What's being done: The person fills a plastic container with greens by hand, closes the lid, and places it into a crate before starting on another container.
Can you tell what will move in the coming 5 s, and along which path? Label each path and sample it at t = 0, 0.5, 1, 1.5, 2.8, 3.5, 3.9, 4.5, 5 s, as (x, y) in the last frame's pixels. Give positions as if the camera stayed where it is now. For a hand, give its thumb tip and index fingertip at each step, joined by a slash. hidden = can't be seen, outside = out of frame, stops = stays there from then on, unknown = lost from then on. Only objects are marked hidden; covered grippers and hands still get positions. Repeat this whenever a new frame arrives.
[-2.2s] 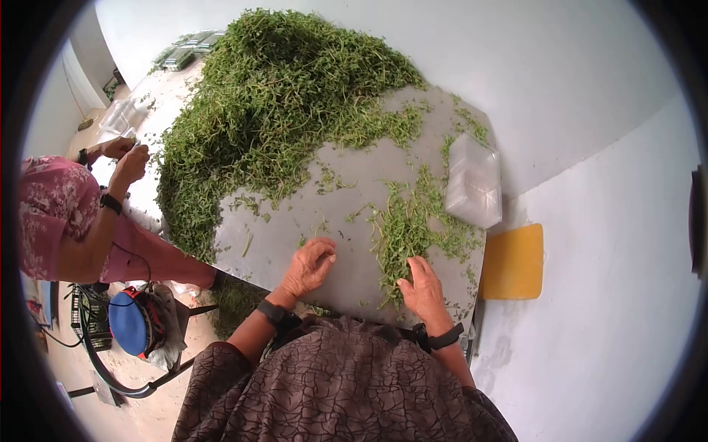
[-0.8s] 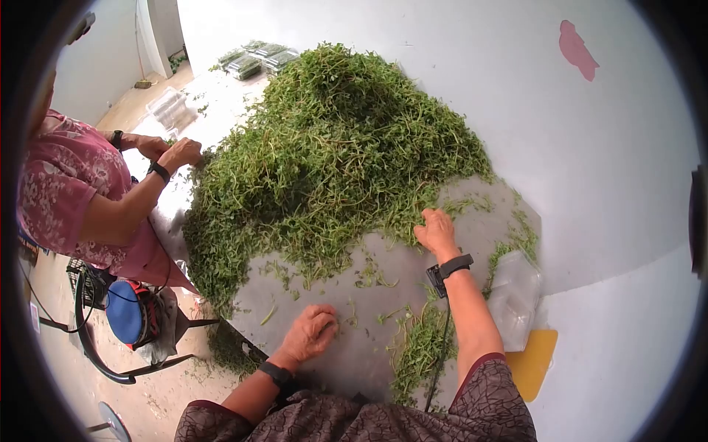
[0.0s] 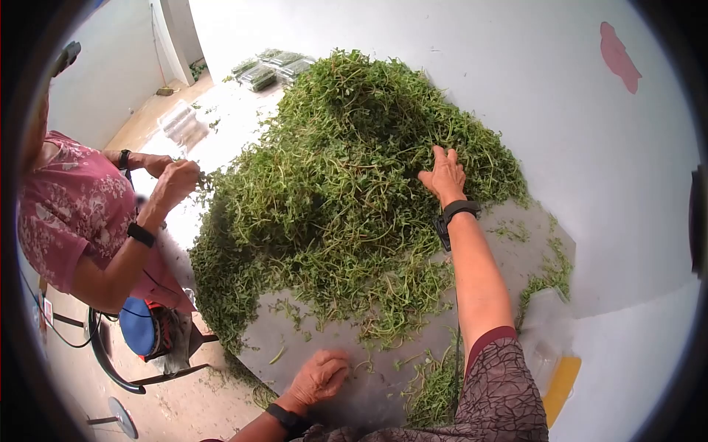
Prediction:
bunch of leafy greens: (434, 164) (438, 199) (408, 312) (408, 312) (425, 322) (462, 320) stops
right hand: (421, 175)/(436, 149) (456, 211)/(451, 192) (423, 209)/(434, 172) (391, 190)/(391, 161) (397, 315)/(392, 291) (433, 416)/(438, 404) (421, 419)/(428, 403) (517, 388)/(529, 378) (523, 381)/(525, 376)

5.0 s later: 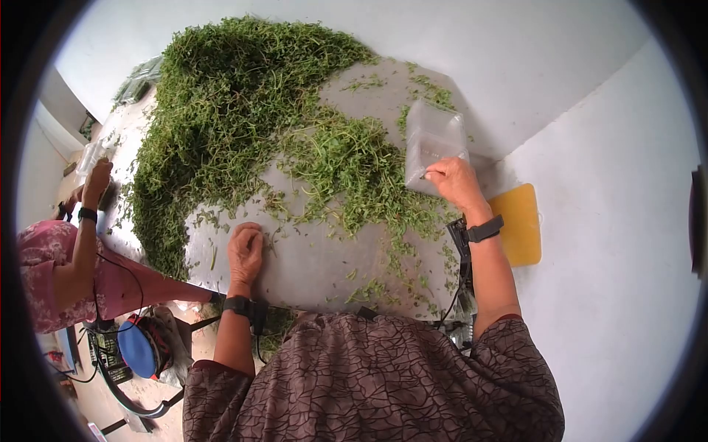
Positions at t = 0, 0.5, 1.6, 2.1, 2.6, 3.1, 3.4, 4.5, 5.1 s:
clear plastic clamshell container: (436, 144) (435, 143) (416, 104) (284, 210) (285, 216) (287, 222) (291, 224) (287, 209) (287, 206)
left hand: (259, 235)/(258, 236) (257, 235)/(256, 236) (255, 234)/(255, 235) (237, 229)/(254, 232) (234, 229)/(248, 231) (246, 232)/(248, 230) (245, 232)/(248, 230) (252, 233)/(250, 231) (263, 249)/(269, 232)
right hand: (428, 176)/(428, 173) (443, 165)/(443, 163) (433, 171)/(431, 165) (368, 237)/(352, 229) (449, 250)/(446, 239) (444, 275)/(456, 261) stops

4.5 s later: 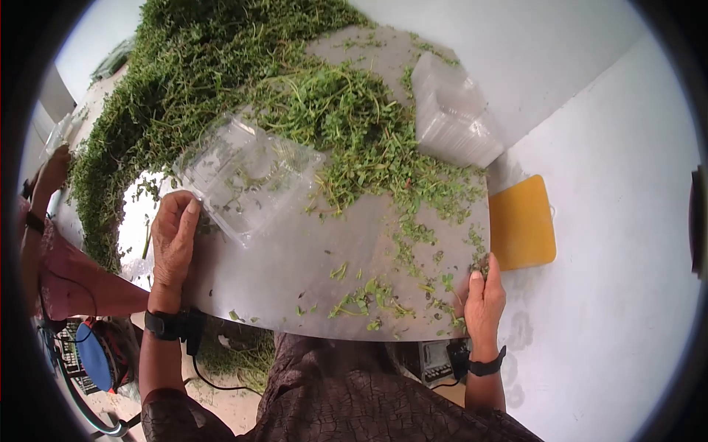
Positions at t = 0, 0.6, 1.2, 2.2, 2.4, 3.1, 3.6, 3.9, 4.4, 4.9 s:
clear plastic clamshell container: (250, 177) (246, 177) (222, 178) (234, 198) (240, 182) (212, 184) (208, 177) (204, 174) (196, 175) (181, 180)
left hand: (194, 203)/(195, 202) (208, 228)/(214, 199) (198, 220)/(204, 204) (212, 211)/(213, 196) (217, 212)/(210, 188) (220, 225)/(210, 197) (211, 219)/(197, 199) (211, 214)/(197, 197) (212, 216)/(198, 198) (210, 219)/(191, 201)

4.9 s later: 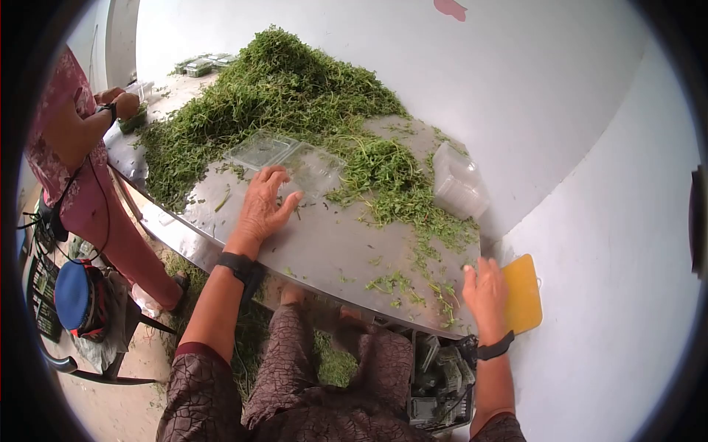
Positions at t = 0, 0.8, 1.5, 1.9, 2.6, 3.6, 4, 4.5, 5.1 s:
clear plastic clamshell container: (288, 164) (283, 163) (263, 172) (258, 177) (255, 176) (259, 175) (266, 177) stops
bunch of leafy greens: (387, 177) (372, 168) (367, 189) (367, 189) (346, 169) (384, 213) (407, 234) stops
left hand: (297, 196)/(285, 182) (298, 197)/(285, 180) (274, 206)/(262, 190) (269, 212)/(257, 195) (262, 209)/(252, 194) (263, 203)/(254, 191) (268, 205)/(257, 177) stops
right hand: (467, 271)/(479, 263) (359, 142)/(373, 128) (342, 133)/(351, 110) (274, 125)/(284, 90) (340, 136)/(324, 130) (384, 204)/(385, 197) (423, 234)/(413, 226) (447, 308)/(444, 286) (450, 303)/(445, 288)

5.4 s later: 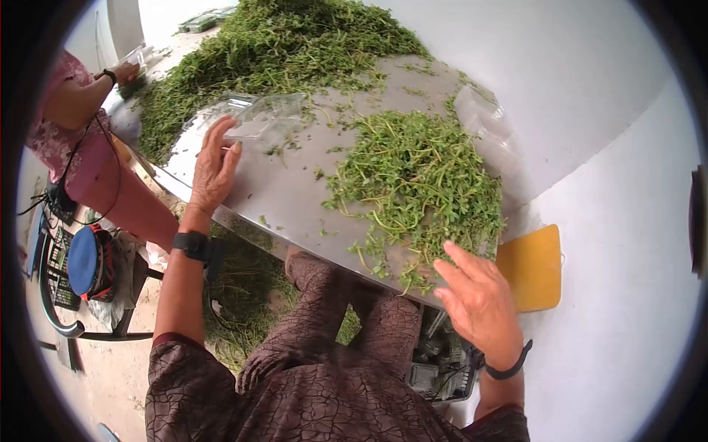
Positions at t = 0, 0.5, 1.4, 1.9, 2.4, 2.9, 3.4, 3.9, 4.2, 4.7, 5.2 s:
clear plastic clamshell container: (257, 119) (261, 123) (261, 123) (261, 123) (261, 123) (261, 123) (261, 123) (261, 123) (261, 123) (285, 133) (291, 136)
left hand: (238, 145)/(234, 122) (242, 159)/(254, 136) (240, 272)/(243, 264) unknown
right hand: (444, 294)/(443, 265) (413, 285)/(413, 267) (415, 284)/(419, 266) (415, 286)/(419, 266) (413, 284)/(418, 263) (412, 286)/(416, 264) (414, 285)/(416, 264) (416, 283)/(417, 263) (415, 282)/(417, 264) (447, 243)/(451, 226) (452, 191)/(450, 185)

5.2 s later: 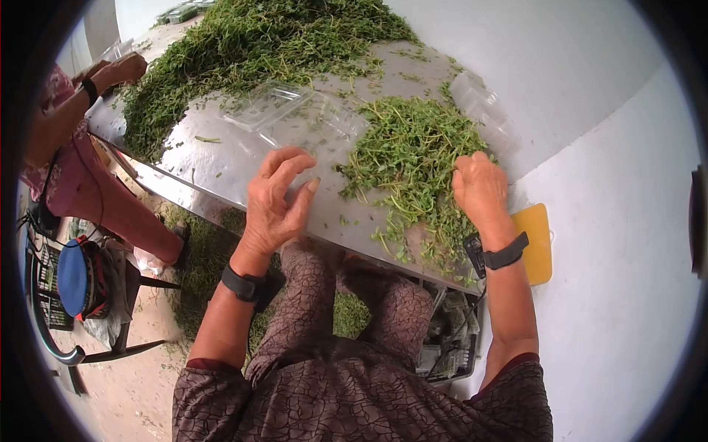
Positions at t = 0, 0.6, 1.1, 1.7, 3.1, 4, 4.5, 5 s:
single green sprig: (469, 161) (520, 105) (580, 83) (345, 113) (312, 151) (305, 151) (310, 152) (318, 155)
left hand: (308, 184)/(311, 161) (311, 190)/(312, 168) (312, 192)/(313, 169) (312, 194)/(314, 169) (311, 195)/(307, 177) (312, 194)/(307, 178) (313, 193)/(310, 175) (310, 187)/(310, 170)
right hand: (462, 175)/(460, 170) (508, 119)/(506, 118) (569, 82)/(554, 79) (367, 95)/(358, 109) (360, 154)/(341, 145) (324, 153)/(329, 153) (341, 129)/(326, 124) (334, 161)/(342, 163)

